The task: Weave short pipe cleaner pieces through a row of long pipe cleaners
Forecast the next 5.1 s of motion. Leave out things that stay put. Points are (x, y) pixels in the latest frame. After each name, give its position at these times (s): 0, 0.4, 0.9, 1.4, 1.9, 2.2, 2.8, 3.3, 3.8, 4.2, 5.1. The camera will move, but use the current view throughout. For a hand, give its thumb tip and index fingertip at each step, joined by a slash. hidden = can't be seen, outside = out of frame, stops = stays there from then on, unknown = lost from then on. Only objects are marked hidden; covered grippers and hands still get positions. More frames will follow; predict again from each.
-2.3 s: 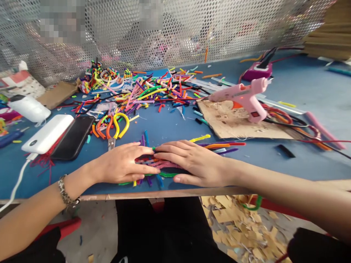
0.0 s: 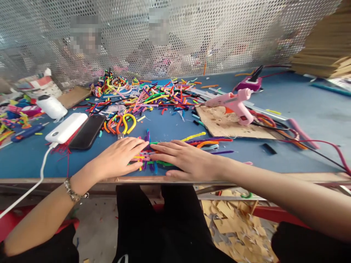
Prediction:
woven mat of long multicolored pipe cleaners: (162, 155) (161, 156) (162, 155) (158, 155) (155, 150) (151, 141) (152, 143) (158, 143) stops
left hand: (141, 163)/(147, 145) (142, 163)/(147, 145) (143, 163)/(147, 143) (122, 143)/(121, 133) (116, 132)/(116, 123) (125, 134)/(128, 131) (128, 137)/(129, 136) (144, 150)/(145, 136) (144, 150)/(145, 136) (144, 150)/(146, 134) (132, 122)/(134, 115)
right hand: (164, 176)/(149, 157) (162, 177)/(148, 158) (163, 177)/(148, 156) (158, 174)/(142, 157) (148, 161)/(134, 150) (139, 151)/(127, 144) (163, 142)/(150, 130) (169, 167)/(154, 148) (150, 100)/(148, 100) (150, 100)/(150, 95) (154, 92)/(155, 88)

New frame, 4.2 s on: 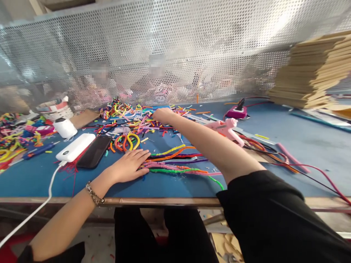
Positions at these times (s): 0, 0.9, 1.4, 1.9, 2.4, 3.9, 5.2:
short yellow pipe cleaner piece: hidden (158, 108) (152, 150) (150, 149) (156, 147) (159, 150) (153, 151)
left hand: (148, 170)/(150, 155) (138, 143)/(139, 137) (143, 160)/(139, 150) (149, 169)/(146, 149) (150, 170)/(145, 151) (148, 158)/(150, 160) (145, 156)/(151, 156)
right hand: (153, 124)/(153, 120) (156, 118)/(158, 114) (159, 143)/(151, 149) (150, 145)/(151, 151) (155, 151)/(160, 154) (156, 152)/(156, 159) (152, 149)/(147, 147)

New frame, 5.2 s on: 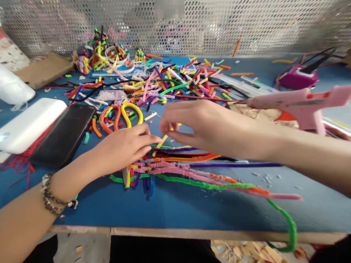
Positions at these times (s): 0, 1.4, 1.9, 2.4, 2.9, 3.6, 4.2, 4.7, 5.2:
woven mat of long multicolored pipe cleaners: (173, 165) (166, 164) (163, 164) (167, 167) (167, 167) (167, 167) (169, 167) stops
short yellow pipe cleaner piece: (163, 140) (152, 136) (152, 145) (154, 149) (155, 149) (155, 151) (156, 150) stops
left hand: (148, 145)/(156, 144) (149, 153)/(156, 149) (151, 153)/(154, 151) (154, 151)/(156, 154) (155, 151)/(154, 156) (158, 150)/(153, 154) (158, 151)/(154, 155) (155, 151)/(155, 156) (155, 158)/(154, 159)
right hand: (161, 136)/(153, 132) (157, 157)/(162, 162) (160, 167)/(159, 171) (171, 158)/(171, 165) (171, 152)/(178, 163) (167, 165)/(168, 178) (170, 162)/(168, 162) stops

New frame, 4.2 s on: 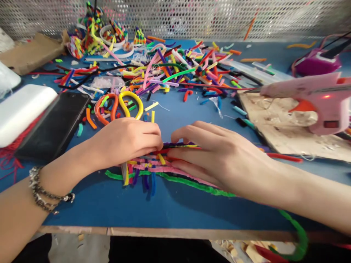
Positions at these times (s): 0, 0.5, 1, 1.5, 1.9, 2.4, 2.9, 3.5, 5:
short yellow pipe cleaner piece: (157, 143) (158, 142) (158, 142) (157, 143) (156, 145) (156, 145) (158, 147) (157, 149) (160, 156)
left hand: (159, 144)/(154, 149) (157, 144)/(156, 150) (156, 152)/(155, 154) (154, 151)/(156, 151) (153, 152)/(156, 152) (155, 159)/(156, 154) (155, 162)/(156, 155) (156, 162)/(156, 151) (160, 156)/(158, 153)
right hand: (174, 157)/(170, 156) (173, 156)/(173, 160) (174, 156)/(172, 158) (176, 163)/(176, 167) (180, 153)/(177, 159) (181, 157)/(178, 162) (171, 163)/(165, 164) (164, 160)/(160, 160) (168, 165)/(168, 172)

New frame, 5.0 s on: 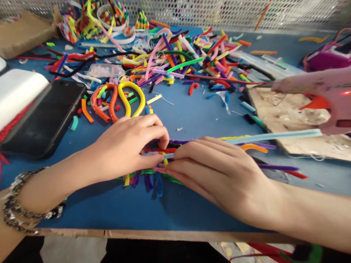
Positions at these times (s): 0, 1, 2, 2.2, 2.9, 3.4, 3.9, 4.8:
short yellow pipe cleaner piece: (163, 153) (163, 150) (165, 155) (165, 155) (165, 155) (161, 154) (162, 155) (166, 161)
left hand: (162, 153)/(160, 150) (165, 151)/(160, 148) (164, 158)/(160, 149) (165, 158)/(160, 149) (166, 161)/(160, 149) (163, 162)/(161, 151) (160, 161)/(161, 151) (166, 162)/(159, 149)
right hand: (173, 164)/(171, 171) (194, 155)/(189, 166) (198, 180)/(185, 184) (195, 175)/(178, 175) (199, 168)/(190, 179) (182, 166)/(176, 170) (172, 169)/(168, 171) (198, 185)/(188, 192)

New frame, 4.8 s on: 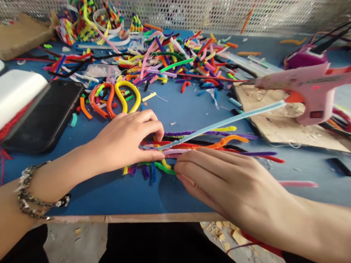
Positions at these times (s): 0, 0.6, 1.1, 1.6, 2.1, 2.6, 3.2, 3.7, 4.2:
woven mat of long multicolored pipe cleaners: (174, 153) (173, 151) (175, 150) (175, 149) (177, 151) (182, 152) (176, 149) stops
short yellow pipe cleaner piece: (161, 153) (160, 151) (159, 148) (158, 149) (160, 154) (158, 149) (152, 150) (154, 152) (155, 152)
left hand: (161, 154)/(155, 142) (162, 154)/(154, 144) (157, 157)/(155, 142) (156, 155)/(154, 142) (157, 158)/(153, 143) (146, 183)/(163, 171) (138, 179)/(156, 169) (140, 183)/(162, 156) (138, 178)/(161, 157)
right hand: (188, 170)/(181, 179) (184, 157)/(177, 166) (178, 175)/(171, 173) (172, 176)/(160, 178) (171, 168)/(160, 151) (168, 174)/(160, 129) (169, 167)/(159, 131) unknown

